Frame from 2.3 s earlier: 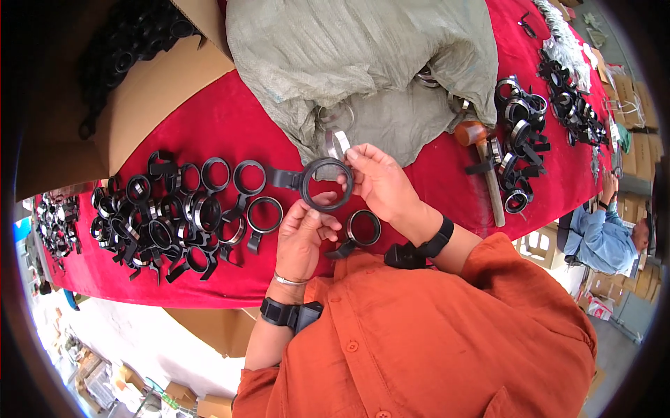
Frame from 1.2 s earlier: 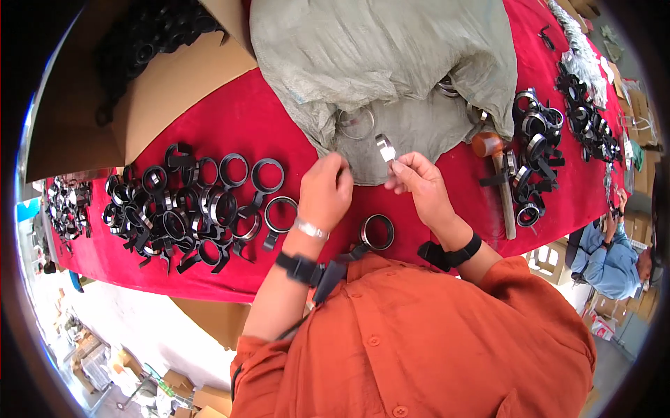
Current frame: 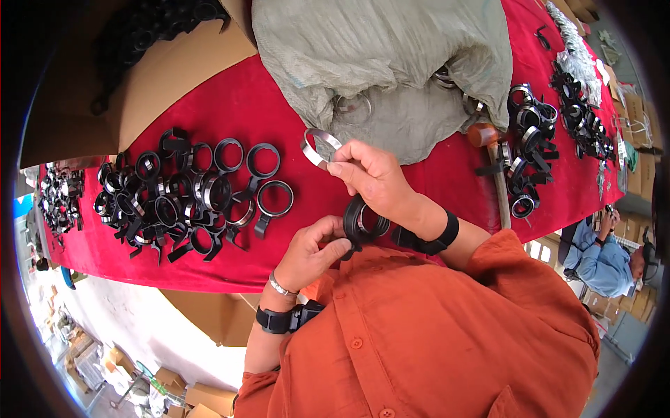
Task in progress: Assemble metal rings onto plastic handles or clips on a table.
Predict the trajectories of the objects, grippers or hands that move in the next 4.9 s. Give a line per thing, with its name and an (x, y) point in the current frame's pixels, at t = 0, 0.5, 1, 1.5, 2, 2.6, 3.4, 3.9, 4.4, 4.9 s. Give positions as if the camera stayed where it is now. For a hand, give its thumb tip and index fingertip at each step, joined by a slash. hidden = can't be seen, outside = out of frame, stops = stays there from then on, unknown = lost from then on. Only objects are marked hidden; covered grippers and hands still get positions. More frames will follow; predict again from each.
black plastic ring handle: (359, 222) (319, 176) (323, 176) (317, 190) (319, 195) (342, 187) (340, 196) (343, 184) stops
shiny metal ring: (321, 149) (339, 141) (324, 173) (317, 188) (319, 193) (342, 186) (340, 196) (343, 183) stops
black ring handle with metal band: (239, 211) (239, 211) (239, 211) (239, 211) (239, 211) (239, 211) (239, 211) (264, 172) (276, 145) (289, 195)
shiny metal ring: hidden hidden hidden hidden hidden hidden hidden (362, 136) (377, 140) (365, 178)
left hand: (349, 244)/(351, 224) (323, 210)/(322, 201) (319, 207)/(324, 202) (293, 204)/(314, 206) (286, 201)/(311, 221) (313, 191)/(323, 199) (281, 180)/(271, 175) (256, 178)/(245, 179) (270, 164)/(276, 159) (305, 192)/(326, 183)
right hand: (336, 165)/(339, 170) (348, 174)/(354, 168) (336, 203)/(337, 197) (348, 165)/(350, 155) (338, 174)/(334, 181) (359, 188)/(347, 171) (353, 183)/(350, 176) (375, 149)/(377, 145) (403, 138)/(401, 145) (396, 163)/(388, 173)

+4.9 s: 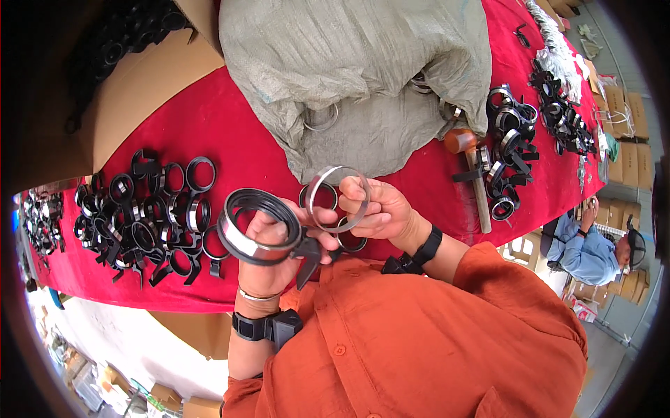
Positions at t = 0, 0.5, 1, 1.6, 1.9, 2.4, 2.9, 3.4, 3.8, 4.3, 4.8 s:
black ring handle with metal band: (260, 226) (239, 222) (244, 212) (248, 221) (229, 213) (252, 236) (283, 233) (244, 225) stops
shiny metal ring: (338, 199) (318, 207) (314, 202) (299, 197) (286, 209) (326, 188) (349, 170) (358, 158) hidden hidden hidden
left hand: (275, 221)/(298, 209) (249, 221)/(282, 221) (252, 223)/(279, 212) (260, 227)/(287, 216) (236, 230)/(260, 221) (255, 228)/(276, 223) (285, 249)/(282, 240) (220, 194)/(205, 179) (239, 205)/(233, 192) (251, 292)/(252, 287) (309, 319)/(303, 315)
right hand: (370, 181)/(362, 193) (354, 174)/(338, 185) (335, 181)/(324, 187) (324, 189)/(315, 199) (333, 198)/(320, 192) (350, 211)/(345, 211) (363, 194)/(365, 191) (363, 180)/(364, 176) (357, 118)/(355, 111) (429, 125)/(435, 114) (376, 223)/(372, 216)

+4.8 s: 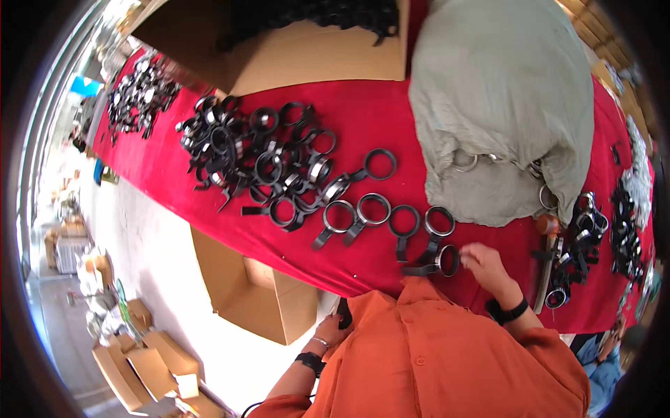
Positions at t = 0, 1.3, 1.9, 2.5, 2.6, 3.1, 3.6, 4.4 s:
beige plastic stool: hidden (359, 322) (351, 331) (374, 335) (367, 339) (363, 324) (355, 319) hidden
empty open cardboard box: (254, 284) (254, 284) (254, 284) (254, 284) (254, 284) (254, 284) (254, 284) (281, 323)
left hand: (351, 326)/(345, 321) (318, 349)/(315, 351) (333, 324)/(325, 330) (370, 336)/(371, 335) (370, 341)/(372, 339) (376, 324)/(377, 327) (337, 289)/(339, 289) (310, 303)/(306, 302)
right hand: (466, 262)/(465, 256) (435, 359)/(437, 357) (486, 350)/(486, 349) (483, 314)/(487, 313) (481, 313)/(485, 312) (478, 312)/(481, 310) (451, 319)/(454, 317) (448, 317)/(449, 314)

